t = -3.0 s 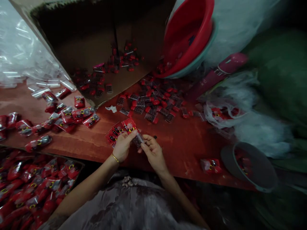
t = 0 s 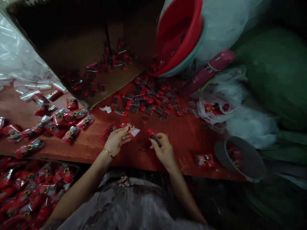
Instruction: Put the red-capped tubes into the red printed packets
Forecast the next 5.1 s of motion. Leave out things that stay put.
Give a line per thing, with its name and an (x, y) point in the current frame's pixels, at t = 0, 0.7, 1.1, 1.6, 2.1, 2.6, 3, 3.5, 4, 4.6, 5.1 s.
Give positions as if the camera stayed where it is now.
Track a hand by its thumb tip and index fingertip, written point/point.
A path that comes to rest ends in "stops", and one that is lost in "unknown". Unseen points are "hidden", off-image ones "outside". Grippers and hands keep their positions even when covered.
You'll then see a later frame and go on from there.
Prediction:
red printed packet: (130, 129) (132, 131) (131, 127) (124, 126) (87, 129) (69, 131) stops
red-capped tube: (154, 138) (144, 141) (141, 137) (134, 135) hidden hidden hidden hidden hidden hidden hidden
red printed packet: hidden hidden hidden hidden hidden hidden (117, 132) (125, 130) (122, 128) (126, 131) (129, 136)
red-capped tube: hidden hidden hidden hidden hidden (143, 128) (145, 129) (145, 129) (147, 127) (143, 142) (140, 144)
left hand: (130, 126)/(128, 130) (135, 130)/(134, 131) (139, 133)/(136, 133) (135, 131)/(136, 133) (97, 133)/(98, 134) (117, 135)/(114, 127) (119, 132)/(121, 129) (128, 132)/(129, 130) (122, 127)/(118, 132) (125, 129)/(124, 131) (128, 132)/(128, 131)
right hand: (153, 140)/(153, 135) (146, 147)/(146, 134) (141, 141)/(143, 131) (137, 140)/(136, 137) (118, 120)/(122, 115) (145, 134)/(144, 126) (133, 138)/(132, 132) (132, 130)/(129, 136) (146, 131)/(151, 123) (150, 141)/(145, 139) (146, 142)/(141, 142)

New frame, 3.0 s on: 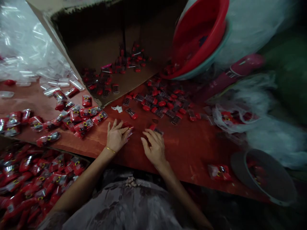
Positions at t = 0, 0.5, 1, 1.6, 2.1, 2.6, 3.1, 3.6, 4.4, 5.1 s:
red printed packet: (128, 132) (137, 130) (134, 128) (138, 131) (142, 136) (141, 129) (135, 128) (107, 134) (63, 142) (63, 142)
red-capped tube: (156, 130) (156, 130) (157, 129) (154, 144) (151, 146) (148, 139) (144, 137) hidden hidden hidden
red printed packet: hidden hidden hidden hidden hidden hidden hidden hidden (130, 131) (140, 130)
left hand: (129, 131)/(131, 128) (139, 132)/(140, 130) (134, 127)/(129, 131) (137, 129)/(135, 131) (140, 132)/(139, 132) (149, 136)/(146, 137) (145, 132)/(147, 134) (92, 127)/(99, 125) (131, 130)/(132, 126) (141, 131)/(138, 134)
right hand: (143, 138)/(142, 133) (143, 131)/(140, 137) (156, 133)/(162, 126) (161, 143)/(155, 141) (157, 144)/(152, 144) (154, 140)/(150, 139) (146, 140)/(146, 139) (168, 118)/(174, 113) (144, 138)/(143, 132) (145, 133)/(142, 138)

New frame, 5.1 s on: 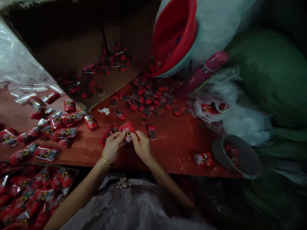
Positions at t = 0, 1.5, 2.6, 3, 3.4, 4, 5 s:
red printed packet: (127, 131) (129, 130) (106, 132) (52, 143) stops
red-capped tube: (152, 133) (137, 140) hidden hidden hidden hidden hidden
red printed packet: hidden hidden hidden hidden (116, 133) (122, 128) (131, 130)
red-capped tube: hidden hidden hidden (124, 117) (145, 137) (149, 137) (153, 141)
left hand: (127, 132)/(126, 135) (136, 136)/(134, 136) (112, 132)/(118, 132) (57, 128)/(79, 125) (118, 133)/(120, 130) (124, 132)/(122, 126) (129, 131)/(124, 134)
right hand: (133, 133)/(131, 138) (143, 141)/(137, 141) (115, 136)/(118, 140) (127, 119)/(124, 113) (145, 138)/(144, 132) (127, 130)/(125, 135) (149, 144)/(158, 137)

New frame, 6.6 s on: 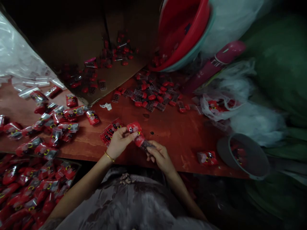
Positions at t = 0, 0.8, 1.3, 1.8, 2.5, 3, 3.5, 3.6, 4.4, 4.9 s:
red printed packet: (135, 132) (127, 125) (120, 126) (55, 139) (59, 147) stops
red-capped tube: (143, 143) (136, 135) hidden hidden hidden hidden hidden hidden hidden hidden
red printed packet: hidden hidden hidden hidden (120, 128) (130, 127) (131, 128) (131, 128) (137, 131) (132, 129)
red-capped tube: hidden hidden hidden hidden (159, 126) (159, 126) (159, 126) (159, 126) (153, 132) (150, 137)
left hand: (139, 134)/(137, 132) (134, 128)/(138, 131) (126, 128)/(131, 129) (81, 122)/(89, 121) (122, 128)/(123, 126) (129, 128)/(127, 123) (135, 127)/(133, 126) (134, 125)/(131, 126) (139, 127)/(136, 130) (132, 126)/(131, 128)
right hand: (147, 147)/(145, 148) (136, 141)/(135, 143) (123, 134)/(131, 138) (138, 109)/(133, 102) (137, 135)/(133, 132) (131, 127)/(131, 135) (141, 126)/(136, 131) (148, 124)/(144, 125) (152, 131)/(156, 131) (151, 136)/(151, 136)

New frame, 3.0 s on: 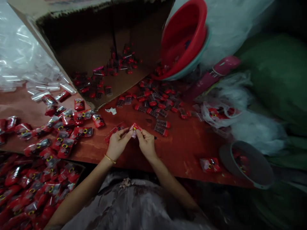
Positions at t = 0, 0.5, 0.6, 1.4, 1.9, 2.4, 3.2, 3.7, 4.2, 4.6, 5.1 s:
red printed packet: (135, 130) (135, 132) (136, 132) (142, 135) (137, 133) (137, 133) (138, 127) hidden hidden hidden hidden
red-capped tube: (161, 130) (161, 130) (161, 130) (156, 137) (154, 141) (148, 143) (148, 137) (148, 138) (154, 137) stops
red printed packet: hidden hidden hidden hidden hidden hidden hidden hidden hidden (123, 131) (130, 133)
left hand: (134, 132)/(131, 127) (141, 131)/(137, 130) (139, 129)/(136, 130) (143, 131)/(140, 134) (137, 130)/(136, 132) (143, 136)/(142, 134) (143, 135)/(143, 134) (139, 135)/(139, 135) (129, 135)/(130, 135) (122, 123)/(126, 135) (134, 132)/(131, 135)
right hand: (136, 130)/(136, 139) (145, 130)/(140, 135) (151, 128)/(147, 129) (155, 136)/(158, 136) (155, 140)/(155, 140) (150, 143)/(149, 142) (148, 138)/(147, 137) (151, 138)/(149, 138) (130, 135)/(123, 128) (131, 133)/(126, 134) (136, 135)/(134, 137)

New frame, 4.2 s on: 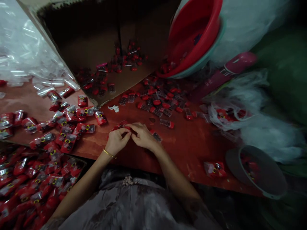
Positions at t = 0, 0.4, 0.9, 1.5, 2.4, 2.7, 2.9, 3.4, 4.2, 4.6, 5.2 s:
red-capped tube: (156, 136) (156, 136) (156, 137) (156, 137) (152, 141) (150, 144) (147, 147) (148, 143) (140, 138) (133, 135) hidden
red printed packet: hidden (126, 129) (132, 131) (134, 132) (134, 131) (135, 131) (137, 133) (137, 130) (132, 128) (127, 126) (127, 128)
left hand: (131, 134)/(132, 134) (124, 121)/(128, 133) (136, 130)/(133, 134) (135, 127)/(132, 128) (135, 126)/(133, 127) (135, 126)/(134, 127) (136, 128)/(137, 128) (143, 136)/(141, 131) (139, 130)/(140, 134) (134, 129)/(136, 132) (134, 133)/(135, 136)
right hand: (132, 133)/(125, 127) (133, 132)/(128, 132) (138, 134)/(136, 136) (156, 140)/(161, 134) (152, 147)/(155, 138) (151, 150)/(153, 140) (148, 153)/(149, 142) (148, 148)/(149, 137) (138, 142)/(140, 132) (135, 143)/(137, 130) (133, 139)/(130, 133)

